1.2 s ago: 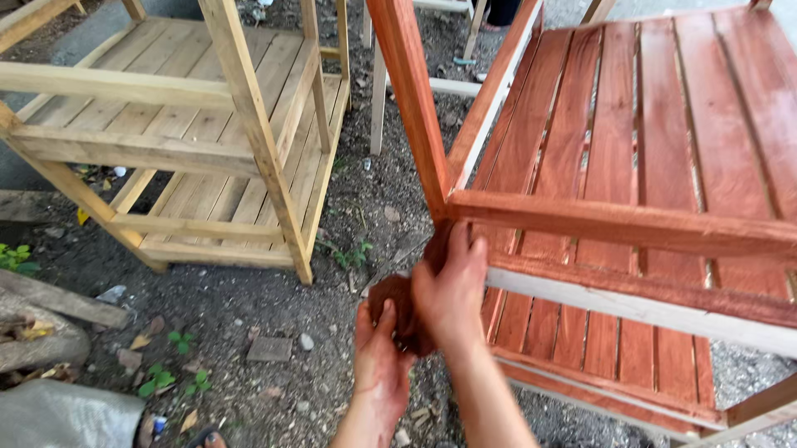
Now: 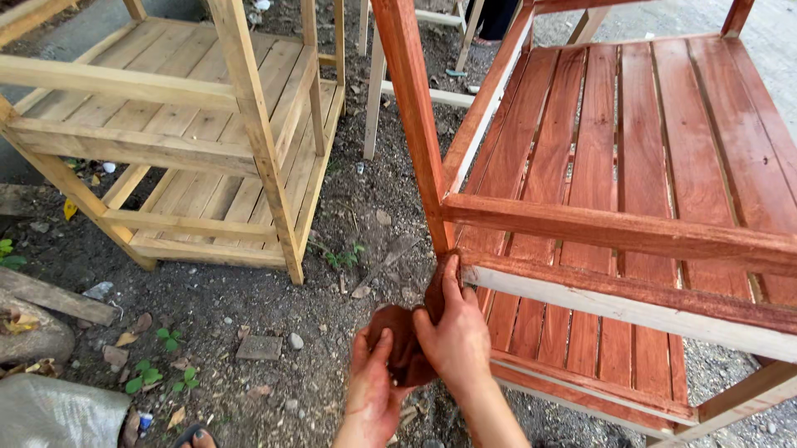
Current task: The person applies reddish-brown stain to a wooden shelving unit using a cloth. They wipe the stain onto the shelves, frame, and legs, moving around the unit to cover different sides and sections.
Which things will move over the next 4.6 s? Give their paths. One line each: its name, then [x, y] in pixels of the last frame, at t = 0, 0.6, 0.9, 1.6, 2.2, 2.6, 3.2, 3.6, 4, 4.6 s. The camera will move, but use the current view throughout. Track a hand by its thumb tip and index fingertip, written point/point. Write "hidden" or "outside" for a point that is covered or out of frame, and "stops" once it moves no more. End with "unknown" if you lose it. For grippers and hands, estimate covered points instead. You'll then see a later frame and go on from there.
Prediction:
brown stain-soaked cloth: [408, 333] [407, 354] [416, 293] [455, 340] [444, 331] [441, 344] [461, 284] [517, 293] [515, 291] [457, 281]
left hand: [385, 329]/[383, 324] [405, 345]/[399, 340] [399, 304]/[396, 291] [430, 319]/[429, 310] [422, 314]/[408, 291] [403, 303]/[438, 306] [413, 327]/[401, 309] [407, 325]/[397, 310] [414, 318]/[404, 300] [408, 327]/[401, 309]
right hand: [419, 316]/[456, 258] [418, 329]/[442, 291] [433, 280]/[442, 265] [487, 337]/[496, 329] [478, 304]/[471, 311] [460, 317]/[448, 301] [441, 313]/[427, 299] [508, 328]/[499, 318] [524, 333]/[519, 320] [449, 310]/[434, 298]

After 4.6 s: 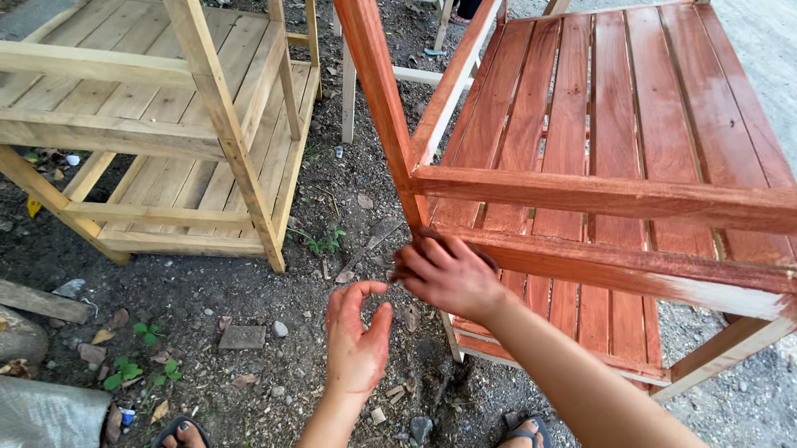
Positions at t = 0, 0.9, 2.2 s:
brown stain-soaked cloth: [436, 256] [532, 284] [643, 416]
left hand: [388, 305]/[380, 287] [504, 303]/[498, 281] [582, 399]/[608, 381]
right hand: [429, 286]/[414, 275] [526, 314]/[511, 302] [633, 428]/[637, 426]

